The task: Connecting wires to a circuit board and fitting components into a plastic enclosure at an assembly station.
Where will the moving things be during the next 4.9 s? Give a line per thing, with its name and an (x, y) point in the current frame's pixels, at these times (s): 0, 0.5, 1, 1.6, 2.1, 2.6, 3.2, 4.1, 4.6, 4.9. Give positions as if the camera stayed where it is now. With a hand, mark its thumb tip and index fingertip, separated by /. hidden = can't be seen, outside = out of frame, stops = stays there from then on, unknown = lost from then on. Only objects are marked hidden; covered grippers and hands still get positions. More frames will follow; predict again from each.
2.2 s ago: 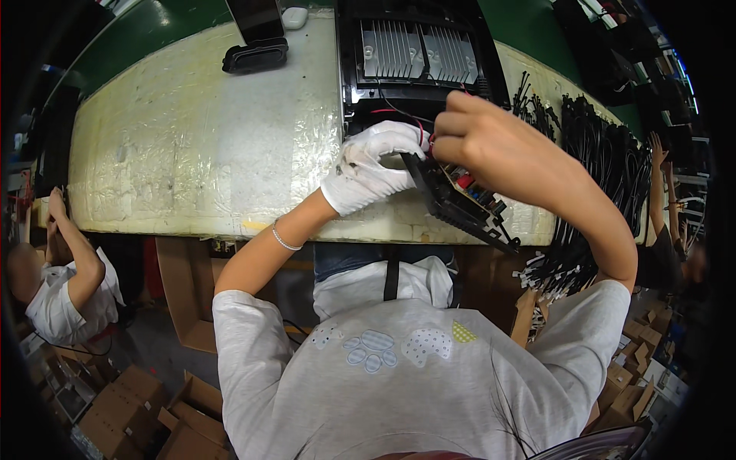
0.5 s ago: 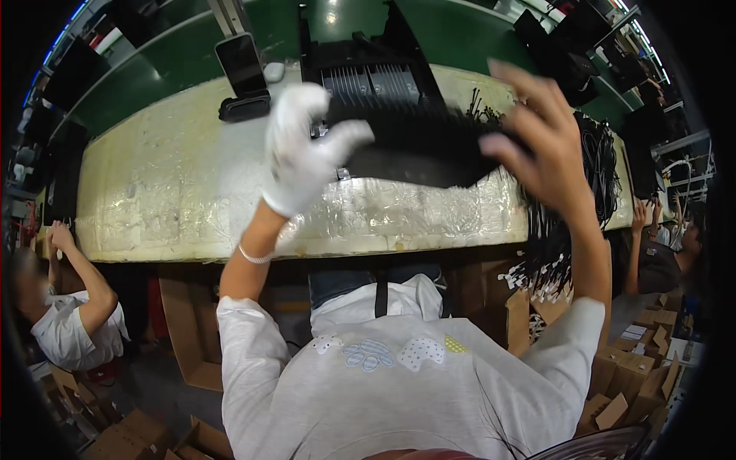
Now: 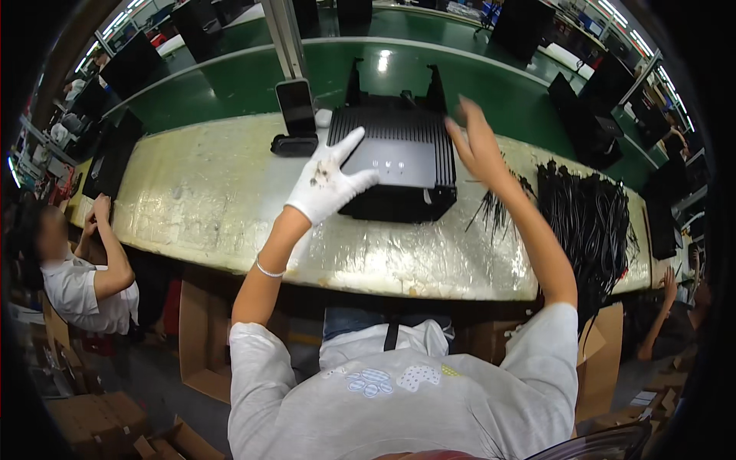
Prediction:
black plastic enclosure with heat sinks: (393, 184) (422, 114) (431, 73) (445, 87) stops
black ribbed cover with circuit board: (393, 149) (444, 42) (446, 30) (444, 61) stops
black plastic enclosure with heat sinks: (112, 156) (112, 156) (112, 156) (112, 156) (112, 156) (112, 156) (187, 187) (220, 205) (285, 283) (353, 219)
black ribbed cover with circuit board: hidden hidden hidden hidden (133, 149) (133, 149) (158, 162) (193, 174) (255, 257) (367, 277)
left hand: (379, 186)/(353, 133) (417, 103)/(393, 69) (404, 70)/(374, 57) (374, 130)/(373, 118) (380, 126)/(372, 113) (340, 66)/(340, 73) (210, 134)/(200, 135) (264, 206)/(231, 200) (240, 301)/(214, 283) (331, 308)/(298, 280)
right hand: (449, 131)/(455, 108) (462, 141)/(466, 132) (451, 108)/(467, 91) (379, 165)/(384, 143) (384, 171)/(384, 146) (388, 162)/(389, 143) (383, 164)/(383, 150) (264, 232)/(261, 180) (362, 265)/(332, 233) (445, 312)/(438, 277)

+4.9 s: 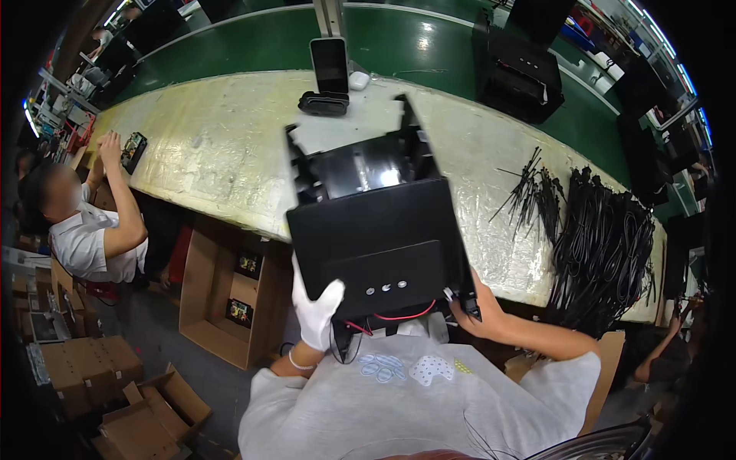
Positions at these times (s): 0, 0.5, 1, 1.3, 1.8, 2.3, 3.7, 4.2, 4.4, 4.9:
black plastic enclosure with heat sinks: (370, 190) (426, 156) (448, 152) stops
black ribbed cover with circuit board: (377, 253) (438, 98) (423, 255) (429, 263) stops
bundled black power cord: hidden hidden hidden hidden (628, 241) (473, 125) (434, 144) (432, 143) (436, 141) (449, 118)
left hand: (335, 281)/(304, 247) (398, 100)/(384, 61) (364, 251)/(363, 251) (364, 294)/(359, 251) (413, 222)/(379, 169) (473, 74)/(495, 83) (410, 6)/(431, 8) (426, 16)/(444, 18) (427, 15)/(442, 16) (456, 34)/(459, 45)
right hand: (452, 301)/(450, 263) (501, 152)/(494, 130) (493, 273)/(492, 256) (563, 246)/(583, 239) (607, 262)/(606, 254) (510, 229)/(499, 208) (463, 246)/(459, 235) (462, 249)/(460, 239) (462, 252)/(466, 248) (515, 209)/(510, 195)

